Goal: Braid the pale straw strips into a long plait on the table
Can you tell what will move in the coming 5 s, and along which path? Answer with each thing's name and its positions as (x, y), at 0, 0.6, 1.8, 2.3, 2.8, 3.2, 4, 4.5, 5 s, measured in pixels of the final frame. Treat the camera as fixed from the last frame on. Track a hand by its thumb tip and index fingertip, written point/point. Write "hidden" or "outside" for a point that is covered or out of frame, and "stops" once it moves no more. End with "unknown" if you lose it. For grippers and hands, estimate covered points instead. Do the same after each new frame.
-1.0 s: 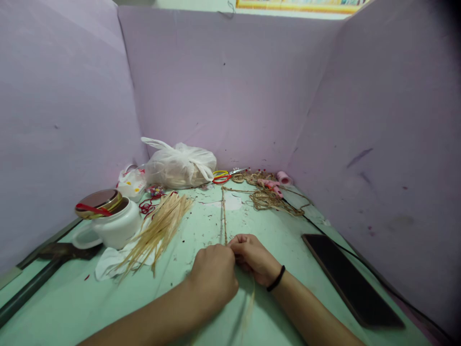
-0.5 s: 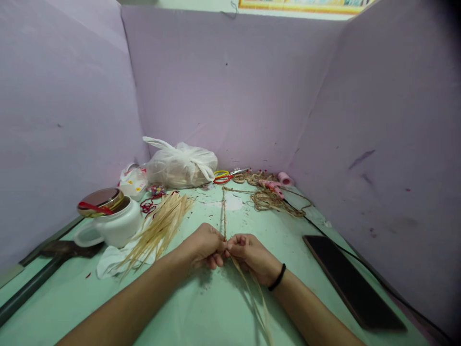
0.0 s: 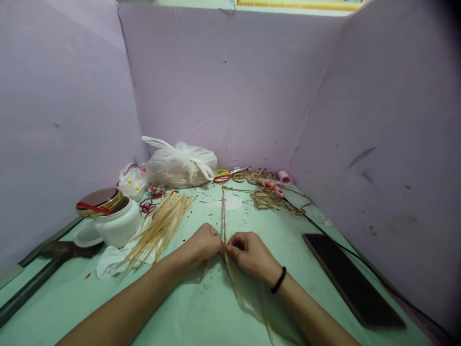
single pale straw strip: hidden hidden hidden (163, 241) (187, 270) (186, 273) (187, 276) (184, 288) (188, 297)
left hand: (221, 252)/(220, 252) (226, 252)/(221, 251) (179, 211)/(182, 211) (177, 218)/(177, 219) (200, 228)/(193, 234) (205, 239)/(206, 240) (210, 252)/(211, 254) (217, 255)/(217, 254) (220, 253)/(214, 253)
right hand: (229, 249)/(229, 254) (229, 259)/(234, 266) (223, 250)/(231, 258) (225, 251)/(231, 258) (225, 252)/(232, 258) (226, 253)/(230, 258) (226, 253)/(229, 258) (226, 252)/(229, 257) (226, 253)/(226, 255)

